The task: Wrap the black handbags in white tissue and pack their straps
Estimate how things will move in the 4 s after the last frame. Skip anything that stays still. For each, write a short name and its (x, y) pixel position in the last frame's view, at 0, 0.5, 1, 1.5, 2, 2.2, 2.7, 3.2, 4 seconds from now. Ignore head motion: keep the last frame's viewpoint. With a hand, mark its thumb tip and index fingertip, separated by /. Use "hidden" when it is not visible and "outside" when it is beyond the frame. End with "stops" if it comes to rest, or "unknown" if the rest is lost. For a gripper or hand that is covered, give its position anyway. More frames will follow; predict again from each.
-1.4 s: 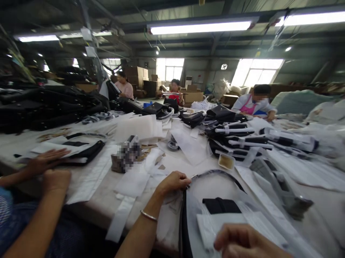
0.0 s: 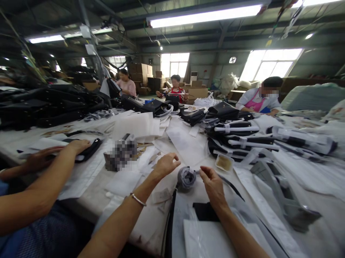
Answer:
coiled strap in clear plastic: (187, 178) (189, 188) (192, 187) stops
narrow paper strip: hidden hidden (154, 153) (147, 147) (179, 163) (192, 171) (185, 174) (193, 173) (185, 171)
left hand: (180, 163)/(179, 162) (184, 177)/(185, 177) (154, 168)/(156, 166) (154, 155)/(155, 154) (178, 151)/(179, 151) (193, 165)/(194, 164) (189, 166)/(191, 164) (187, 178)/(190, 181) (161, 164)/(166, 156)
right hand: (199, 169)/(200, 167) (191, 182)/(191, 176) (197, 178)/(195, 168) (196, 177)/(194, 169) (190, 174)/(192, 164) (189, 174)/(190, 165) (188, 176)/(184, 172) (197, 170)/(195, 173) (201, 168)/(201, 172)

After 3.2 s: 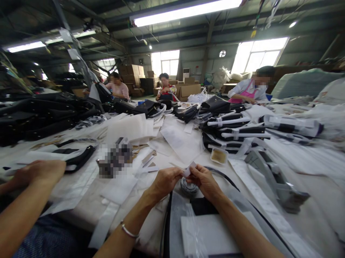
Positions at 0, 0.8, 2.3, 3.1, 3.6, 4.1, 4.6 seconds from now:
coiled strap in clear plastic: (188, 186) (188, 186) (191, 187) (185, 180) (182, 176) (184, 184) (183, 181)
narrow paper strip: (188, 171) (179, 170) (191, 168) (188, 171) (187, 166) hidden hidden
left hand: (182, 176)/(185, 178) (156, 165)/(161, 157) (188, 177)/(185, 175) (183, 173)/(184, 170) (181, 169)/(183, 165) (185, 177)/(188, 172) (181, 163)/(182, 175)
right hand: (190, 167)/(190, 170) (194, 165)/(195, 168) (198, 161)/(200, 164) (189, 177)/(189, 178) (193, 177)/(190, 180) (196, 178)/(188, 175) (193, 175)/(187, 177)

